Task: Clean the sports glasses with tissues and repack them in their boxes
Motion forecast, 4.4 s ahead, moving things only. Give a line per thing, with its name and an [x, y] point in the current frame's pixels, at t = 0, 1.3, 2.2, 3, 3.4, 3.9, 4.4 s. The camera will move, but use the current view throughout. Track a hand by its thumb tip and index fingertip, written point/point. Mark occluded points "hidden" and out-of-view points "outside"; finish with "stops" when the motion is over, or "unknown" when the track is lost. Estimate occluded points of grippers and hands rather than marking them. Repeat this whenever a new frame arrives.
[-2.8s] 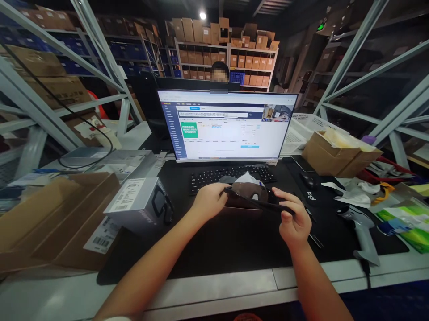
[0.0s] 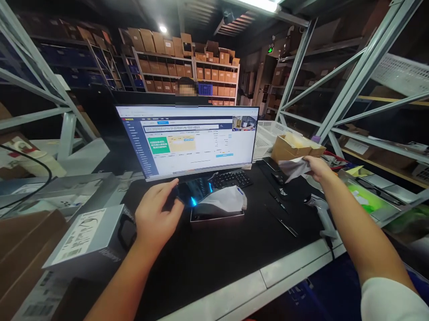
black sports glasses with blue mirrored lens: [193, 191] [189, 202] hidden [193, 216] [200, 217] [193, 218] [206, 208]
white tissue: [294, 168] [192, 212] [201, 221] [201, 237] [208, 237] [200, 234] [224, 206]
left hand: [177, 197]/[181, 180] [188, 203]/[185, 179] [197, 209]/[208, 199] [198, 215]/[197, 196] [196, 216]/[198, 192] [189, 215]/[184, 189] [188, 210]/[193, 189]
right hand: [291, 157]/[291, 159] [215, 213]/[204, 208] [207, 177]/[205, 173] [210, 216]/[213, 228] [214, 212]/[225, 222] [210, 205]/[222, 215] [233, 205]/[228, 196]

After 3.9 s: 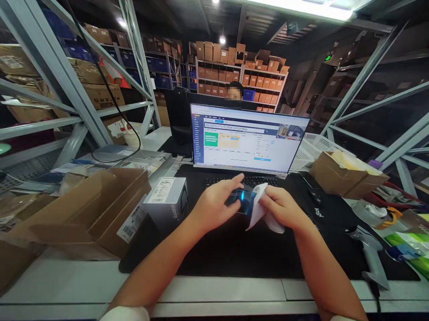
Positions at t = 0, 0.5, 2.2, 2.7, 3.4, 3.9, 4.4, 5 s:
black sports glasses with blue mirrored lens: [244, 200] [252, 196] [271, 208] [263, 199] [254, 195] [253, 199] hidden hidden
white tissue: [263, 208] [278, 196] [267, 226] [279, 212] [292, 196] [293, 171] [245, 195] [255, 211]
left hand: [237, 198]/[245, 174] [235, 194]/[246, 177] [253, 209]/[263, 201] [243, 198]/[250, 189] [234, 193]/[246, 183] [235, 196]/[249, 179] [238, 197]/[248, 187] [248, 203]/[261, 188]
right hand: [257, 195]/[262, 207] [274, 202]/[268, 194] [270, 214]/[269, 215] unknown

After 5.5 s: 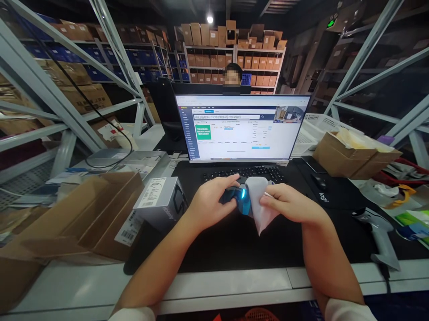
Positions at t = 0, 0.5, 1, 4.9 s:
white tissue: [260, 203] [262, 205] [253, 213] [255, 206]
left hand: [232, 196]/[240, 173] [234, 199]/[238, 171] [242, 202]/[255, 182] [241, 203]/[248, 188]
right hand: [257, 199]/[273, 208] [258, 200]/[270, 211] [248, 202]/[256, 213] [243, 207]/[248, 209]

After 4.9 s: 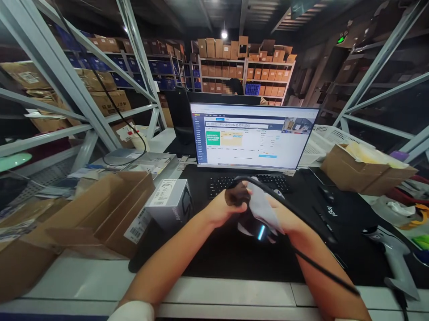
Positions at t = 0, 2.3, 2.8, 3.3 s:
black sports glasses with blue mirrored lens: [249, 212] [235, 213] [244, 207] [251, 214]
white tissue: [261, 212] [289, 191] [280, 203] [270, 214]
left hand: [249, 208]/[255, 194] [241, 207]/[227, 195] [241, 210]/[242, 191] [257, 224]/[256, 203]
right hand: [250, 212]/[254, 215] [283, 181]/[277, 187] unknown

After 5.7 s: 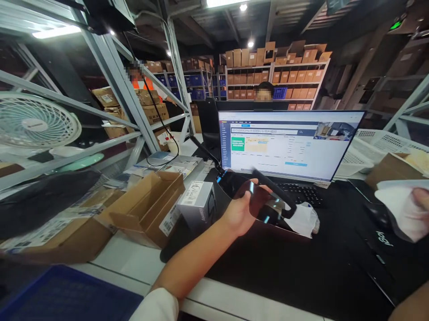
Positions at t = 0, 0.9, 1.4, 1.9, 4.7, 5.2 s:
black sports glasses with blue mirrored lens: [253, 197] [257, 182] [276, 193] [241, 173] [250, 173] [288, 234]
white tissue: hidden [332, 209] [280, 208] outside [419, 239] [419, 239]
translucent white protective sleeve: hidden hidden hidden hidden [359, 240] [303, 264]
left hand: [250, 192]/[256, 182] [257, 189]/[249, 180] [262, 200]/[265, 191] [250, 179]/[240, 169] [255, 185]/[249, 175] [290, 240]/[285, 223]

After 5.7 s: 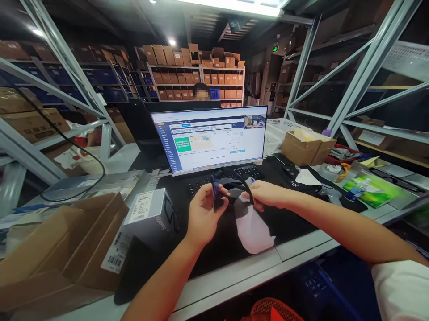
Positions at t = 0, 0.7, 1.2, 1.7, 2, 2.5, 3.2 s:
black sports glasses with blue mirrored lens: [228, 191] [230, 186] [232, 190] [248, 208] [243, 188] [241, 187] [244, 206]
translucent white protective sleeve: [253, 228] [250, 208] [241, 199] [246, 217] [252, 200] [249, 203] [240, 216]
left hand: [228, 197]/[223, 190] [229, 194]/[225, 186] [234, 196]/[227, 186] [248, 210]/[249, 199] [233, 195]/[232, 190] [231, 198]/[233, 200] [236, 200]/[241, 201]
right hand: [243, 198]/[254, 204] [241, 191]/[250, 197] [242, 204]/[238, 207] [252, 208]/[255, 206] [247, 183]/[253, 190] [245, 184]/[251, 190] [243, 217]/[233, 201]

